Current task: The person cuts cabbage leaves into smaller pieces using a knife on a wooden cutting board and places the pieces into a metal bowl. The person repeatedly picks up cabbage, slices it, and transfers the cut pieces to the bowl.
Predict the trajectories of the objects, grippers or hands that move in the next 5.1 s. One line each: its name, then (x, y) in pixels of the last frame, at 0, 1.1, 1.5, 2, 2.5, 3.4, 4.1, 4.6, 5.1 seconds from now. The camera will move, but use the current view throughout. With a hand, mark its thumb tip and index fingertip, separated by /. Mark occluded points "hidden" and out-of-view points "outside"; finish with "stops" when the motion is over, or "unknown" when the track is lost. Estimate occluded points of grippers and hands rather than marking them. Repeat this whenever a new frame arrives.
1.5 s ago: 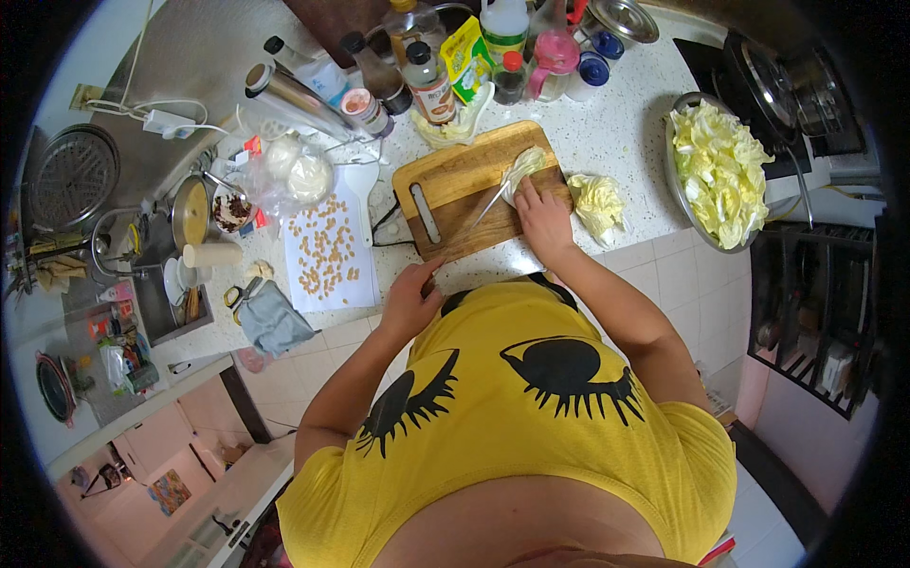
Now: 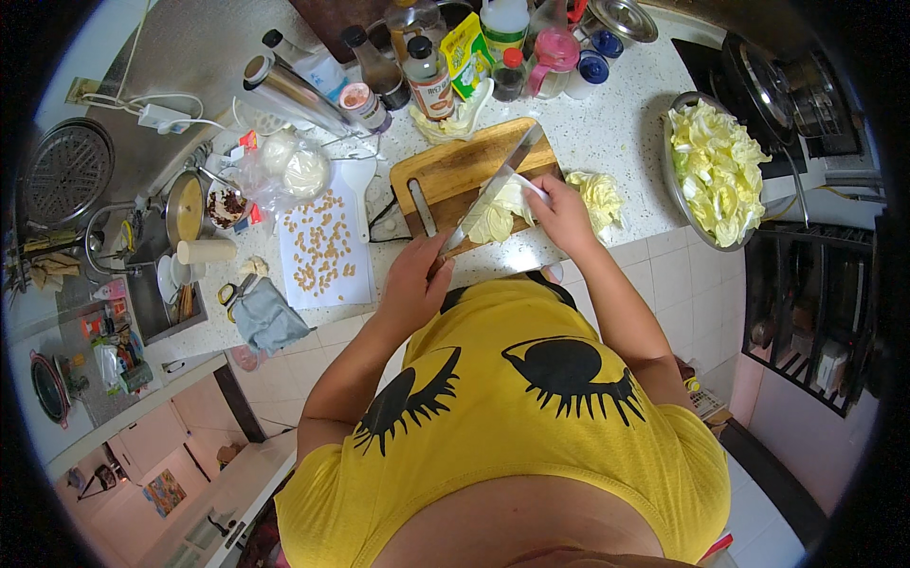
steel cleaver knife: (499, 180) (522, 160) (530, 168) (536, 174) (527, 165) (467, 184) (483, 172) (483, 172) (485, 182)
large pale cabbage leaf: (499, 210) (496, 217) (494, 218) (493, 220) (486, 224) (533, 220) (532, 236) (569, 224) (557, 209)
small cabbage leaf piece: hidden hidden hidden hidden hidden hidden (515, 194) (448, 183) (434, 179)
left hand: (448, 264)/(449, 232) (472, 242)/(470, 211) (472, 245)/(474, 214) (471, 251)/(475, 219) (476, 242)/(477, 210) (440, 234)/(442, 211) (533, 199)/(532, 193) (456, 161)/(445, 149) (434, 248)/(432, 226)
right hand: (527, 193)/(530, 190) (511, 202)/(522, 204) (509, 204)/(522, 207) (511, 207)/(517, 204) (502, 218)/(513, 215) (575, 211)/(583, 206) (562, 223)/(568, 222) (586, 221)/(585, 211) (573, 211)/(573, 198)

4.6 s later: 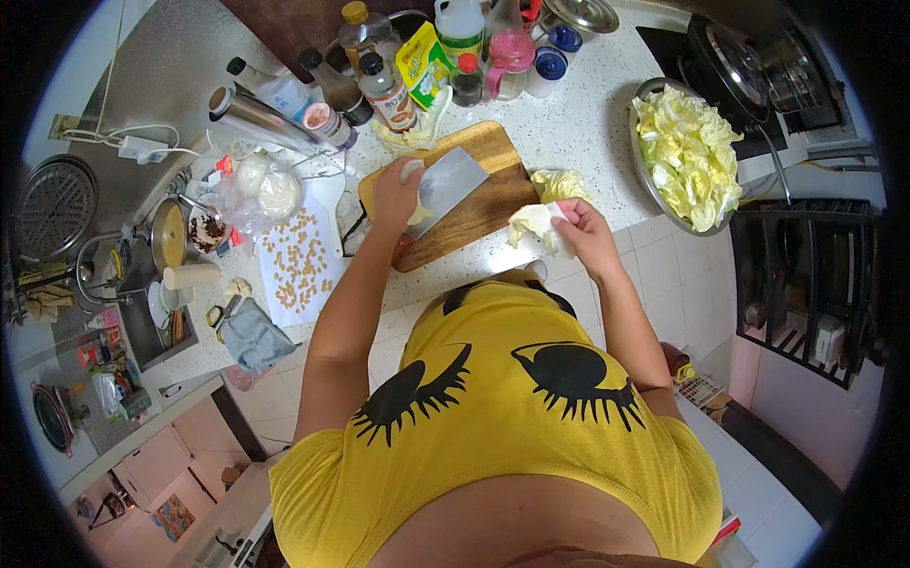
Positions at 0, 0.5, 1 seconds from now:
large pale cabbage leaf: (536, 224) (523, 210) (533, 190)
left hand: (421, 171)/(411, 160) (407, 258)/(403, 237) (431, 267)/(419, 241)
right hand: (552, 220)/(551, 210) (539, 211)/(539, 197) (546, 190)/(549, 181)

